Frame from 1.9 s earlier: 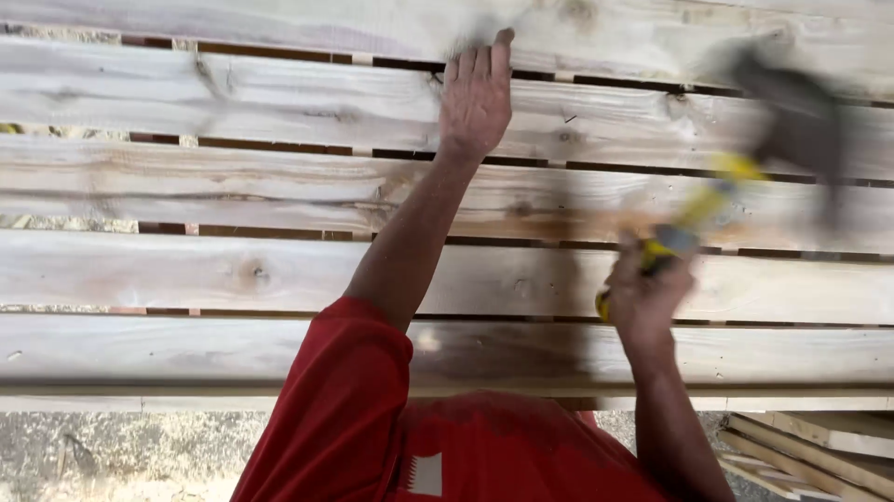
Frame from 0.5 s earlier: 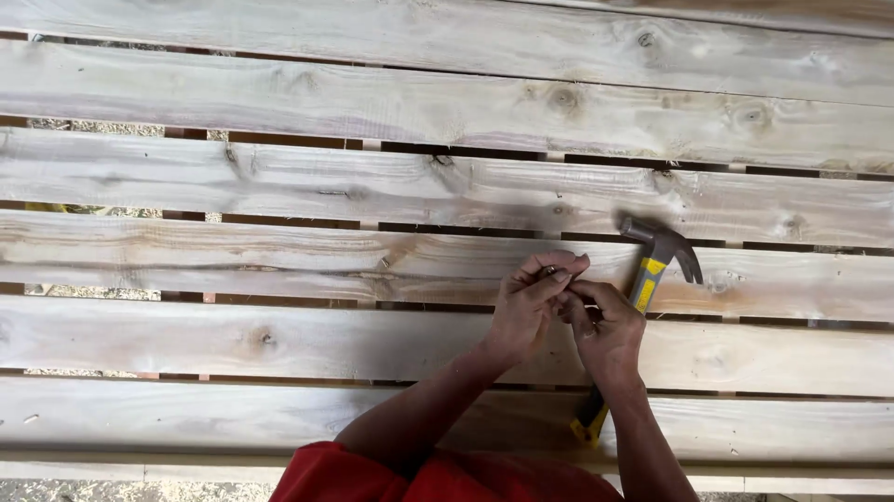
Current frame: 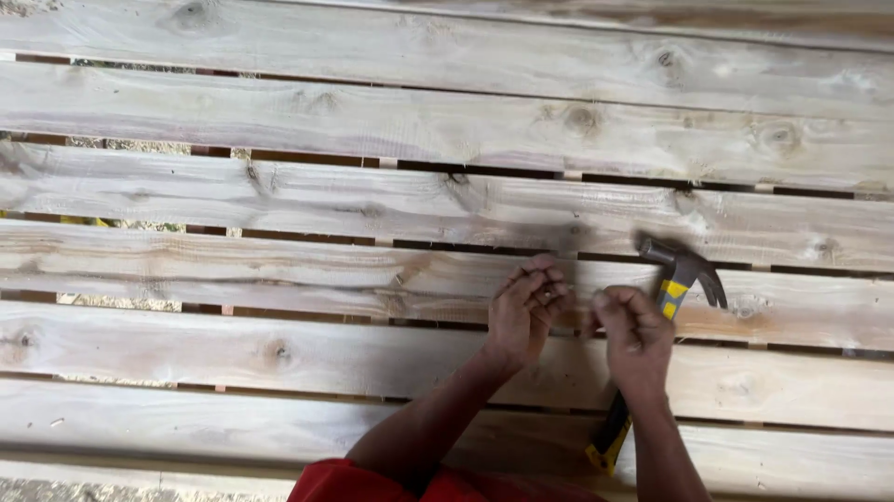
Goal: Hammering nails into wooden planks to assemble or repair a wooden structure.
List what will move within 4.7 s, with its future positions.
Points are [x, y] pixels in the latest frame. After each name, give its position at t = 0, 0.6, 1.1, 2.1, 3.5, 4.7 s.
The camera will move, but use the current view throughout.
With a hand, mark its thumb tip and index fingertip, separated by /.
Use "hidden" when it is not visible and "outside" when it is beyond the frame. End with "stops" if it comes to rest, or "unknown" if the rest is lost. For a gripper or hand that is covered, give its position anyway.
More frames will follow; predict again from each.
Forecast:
claw hammer with yellow and grey handle: [665, 310] [660, 305] [651, 320] [680, 300] [688, 315] [730, 232]
small steel nail: hidden hidden [561, 109] hidden [594, 116] [590, 128]
left hand: [538, 271]/[549, 263] [514, 178]/[553, 191] [566, 111]/[560, 109] [398, 82]/[390, 73] [604, 123]/[594, 123] [541, 168]/[530, 100]
right hand: [597, 295]/[596, 296] [620, 338]/[658, 332] [614, 368]/[610, 357] [643, 92]/[661, 105] [671, 343]/[662, 328] [702, 262]/[709, 263]

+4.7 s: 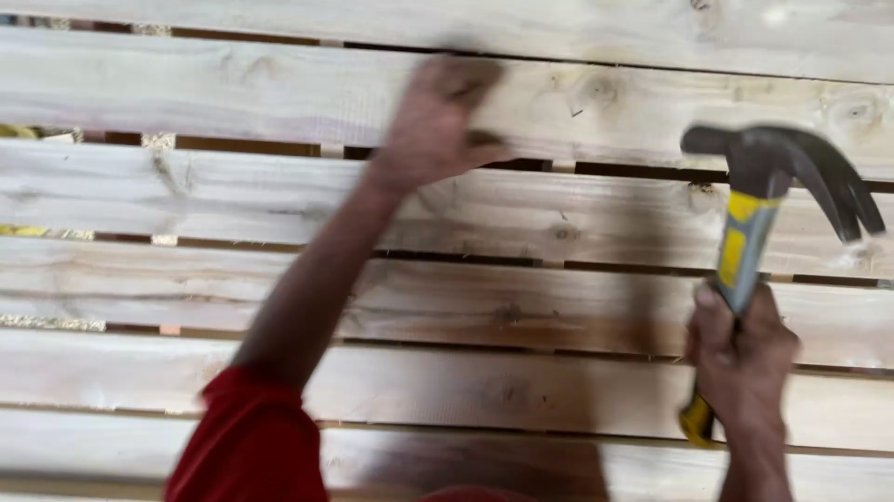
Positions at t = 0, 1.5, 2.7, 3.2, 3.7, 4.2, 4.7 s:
claw hammer with yellow and grey handle: [740, 251] [724, 341] [659, 178] [647, 198] outside outside outside
left hand: [514, 164]/[502, 75] [351, 154]/[306, 44] [347, 145]/[294, 35] [349, 151]/[301, 46] [328, 342]/[331, 297] outside outside
right hand: [701, 292]/[710, 290] [720, 298]/[775, 249] [615, 241]/[615, 253] [627, 251]/[636, 261] outside outside outside

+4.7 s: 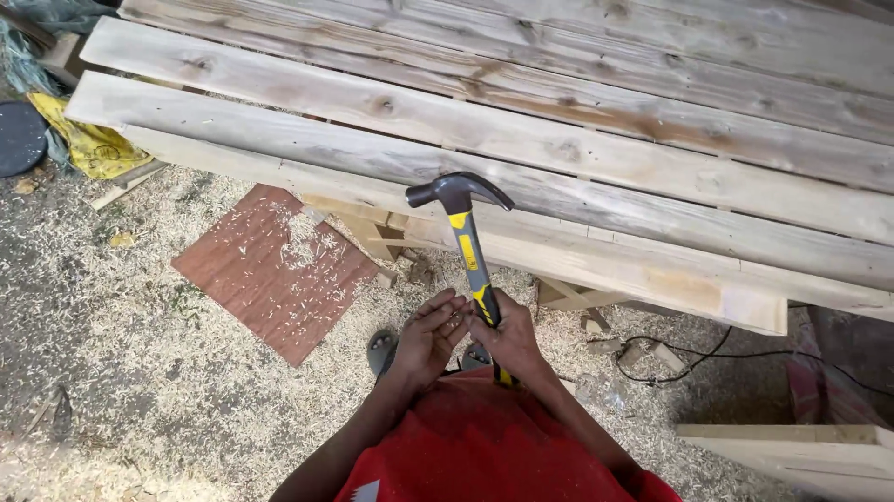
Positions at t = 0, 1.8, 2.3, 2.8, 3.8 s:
claw hammer with yellow and grey handle: [474, 265] outside outside outside outside
left hand: [445, 305]/[451, 293] outside outside outside outside
right hand: [468, 316]/[473, 308] outside outside outside outside

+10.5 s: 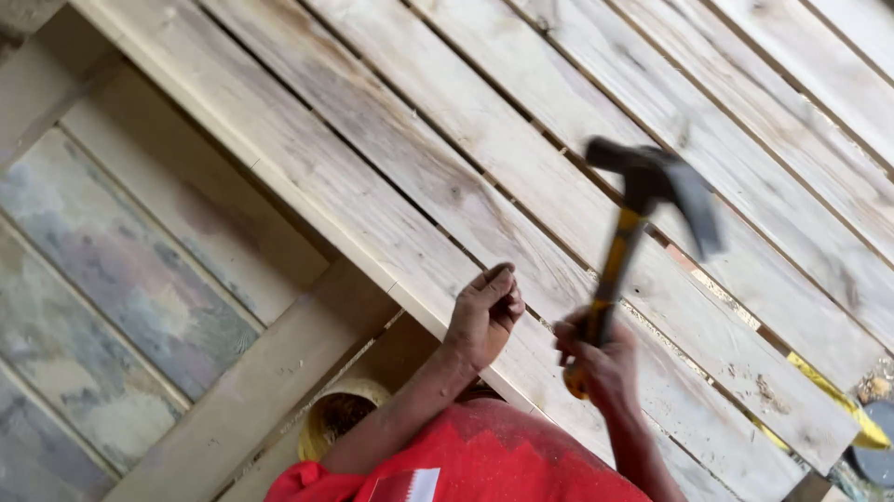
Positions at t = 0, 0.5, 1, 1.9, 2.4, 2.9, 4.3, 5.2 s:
claw hammer with yellow and grey handle: [619, 251] [515, 253] [505, 214] [503, 133] [416, 107] [366, 82] [533, 329] [534, 335]
small steel nail: hidden hidden [449, 292] [347, 136] [306, 73] [305, 78] hidden hidden
left hand: [505, 275]/[511, 268] [497, 298]/[501, 287] [478, 292]/[484, 280] [343, 152]/[349, 147] [336, 77]/[336, 77] [337, 84]/[337, 82] [443, 214]/[378, 150] [446, 213]/[381, 152]
right hand: [562, 329]/[571, 330] [510, 314]/[515, 303] [486, 298]/[491, 296] [496, 211]/[499, 203] [452, 163]/[435, 116] [398, 131]/[383, 87] [564, 367]/[556, 336] [558, 377]/[556, 346]

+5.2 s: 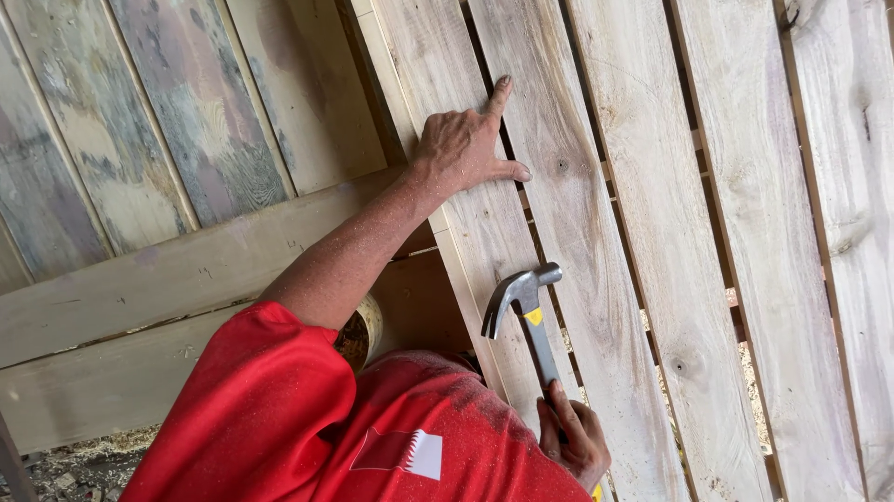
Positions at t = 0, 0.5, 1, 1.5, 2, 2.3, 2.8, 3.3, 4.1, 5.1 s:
claw hammer with yellow and grey handle: [542, 356] [536, 362] [539, 362] [594, 298] outside outside outside [585, 166] [592, 272] outside
small steel nail: hidden hidden hidden hidden hidden hidden hidden hidden [526, 177] outside
left hand: [528, 186]/[498, 78] [526, 185]/[498, 79] [525, 180]/[496, 78] [522, 180]/[493, 76] [524, 184]/[495, 76] [523, 185]/[492, 75] [518, 195]/[490, 83] [494, 171]/[506, 152] [522, 176]/[517, 172] outside
right hand: [542, 406]/[559, 380] [541, 413]/[557, 388] [543, 412]/[560, 387] [581, 352]/[598, 324] [611, 69]/[651, 13] [543, 65]/[551, 6] [547, 65]/outside [557, 203]/[552, 217] [564, 304]/[564, 299] [639, 46]/outside

